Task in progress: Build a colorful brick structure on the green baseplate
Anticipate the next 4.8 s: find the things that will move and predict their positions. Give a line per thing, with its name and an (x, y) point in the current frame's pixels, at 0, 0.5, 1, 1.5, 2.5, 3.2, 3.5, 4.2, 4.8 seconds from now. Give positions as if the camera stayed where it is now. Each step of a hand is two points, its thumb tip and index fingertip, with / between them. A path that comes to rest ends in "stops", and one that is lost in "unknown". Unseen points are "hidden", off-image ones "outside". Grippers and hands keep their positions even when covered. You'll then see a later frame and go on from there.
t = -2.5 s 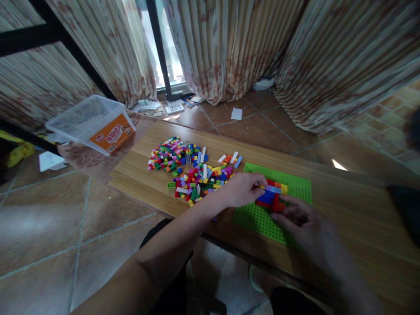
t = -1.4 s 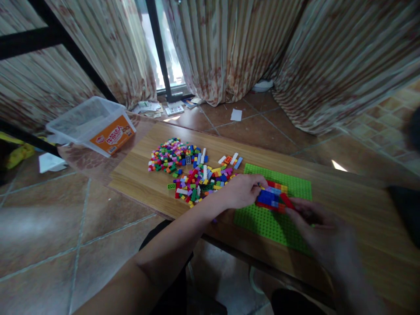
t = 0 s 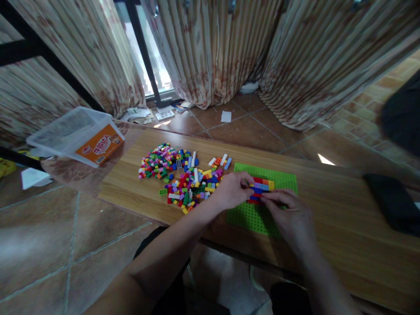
small black brick: hidden hidden (222, 198) (222, 198) (274, 188) (266, 190) (266, 190) (268, 190) (263, 190)
left hand: (251, 194)/(255, 187) (250, 194)/(253, 190) (236, 174)/(236, 177) (223, 165)/(225, 169) (235, 178)/(238, 181) (244, 185)/(247, 190) stops
right hand: (263, 197)/(261, 199) (261, 195)/(262, 198) (289, 190)/(288, 191) (232, 205)/(226, 202) (275, 188)/(274, 185) (268, 191)/(265, 191) (266, 192)/(266, 192) (269, 193)/(268, 192) (265, 192)/(267, 192)

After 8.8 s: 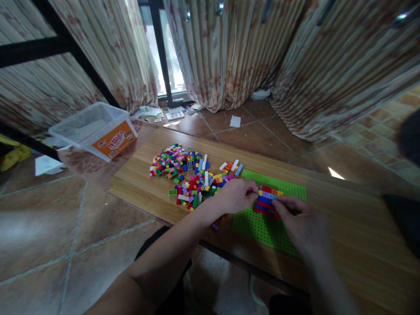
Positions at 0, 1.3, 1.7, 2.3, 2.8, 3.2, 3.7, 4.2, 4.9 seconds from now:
small black brick: hidden hidden hidden hidden hidden hidden (281, 196) (287, 202) (275, 202)
left hand: (255, 196)/(258, 199) (217, 182)/(226, 184) (218, 185)/(225, 186) (198, 193)/(206, 188) (201, 192)/(204, 193) (250, 189)/(246, 187) (288, 196)/(283, 198) (259, 188)/(263, 187) (257, 197)/(259, 196)
right hand: (276, 200)/(276, 202) (285, 198)/(283, 203) (281, 198)/(281, 202) (282, 198)/(281, 202) (282, 197)/(281, 200) (279, 197)/(276, 198) (281, 201)/(277, 197) (287, 200)/(284, 199) (279, 201)/(277, 203)

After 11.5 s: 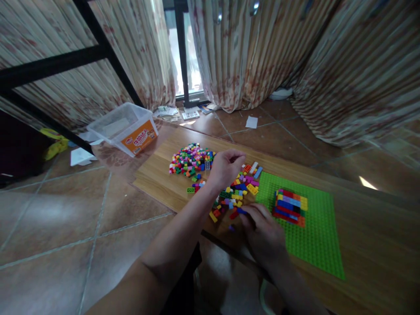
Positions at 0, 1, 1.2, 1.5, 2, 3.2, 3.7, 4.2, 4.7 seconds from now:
small light blue brick: hidden (306, 202) (318, 210) (309, 211) (304, 211) (304, 209) (302, 206) stops
left hand: (243, 158)/(248, 159) (260, 173)/(265, 176) (272, 184)/(277, 186) (281, 195)/(285, 196) (280, 196)/(283, 197) (279, 196)/(282, 199) stops
right hand: (244, 213)/(239, 208) (297, 203)/(302, 200) (311, 211)/(315, 210) (305, 213)/(306, 209) (304, 212)/(306, 208) (303, 212)/(304, 210) (302, 208)/(303, 207) (303, 204)/(302, 206) (300, 202)/(302, 206)

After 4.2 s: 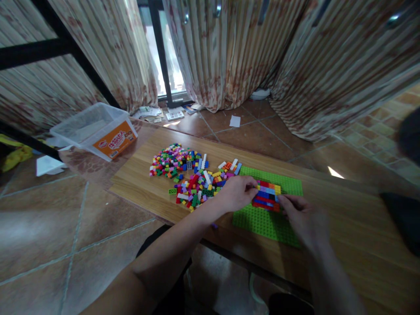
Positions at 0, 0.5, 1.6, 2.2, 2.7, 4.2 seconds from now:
small purple brick: (214, 226) (214, 226) (222, 219) (278, 203) stops
left hand: (256, 191)/(258, 193) (256, 191)/(258, 192) (238, 168)/(243, 170) (253, 185)/(258, 187) (256, 189)/(260, 191) (256, 191)/(259, 192)
right hand: (279, 196)/(279, 198) (275, 194)/(278, 197) (225, 219)/(220, 219) (283, 206)/(280, 205) (280, 205)/(279, 204) (293, 195)/(286, 202)

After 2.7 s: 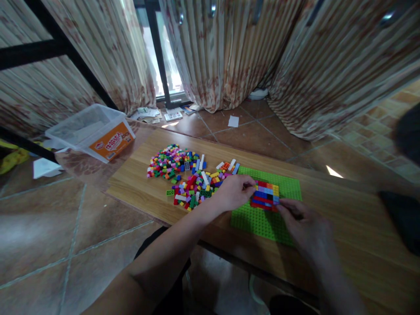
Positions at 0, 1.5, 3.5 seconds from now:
left hand: (254, 189)/(258, 191) (254, 191)/(257, 192) (186, 299)/(194, 297)
right hand: (278, 205)/(277, 204) (291, 195)/(284, 202) unknown

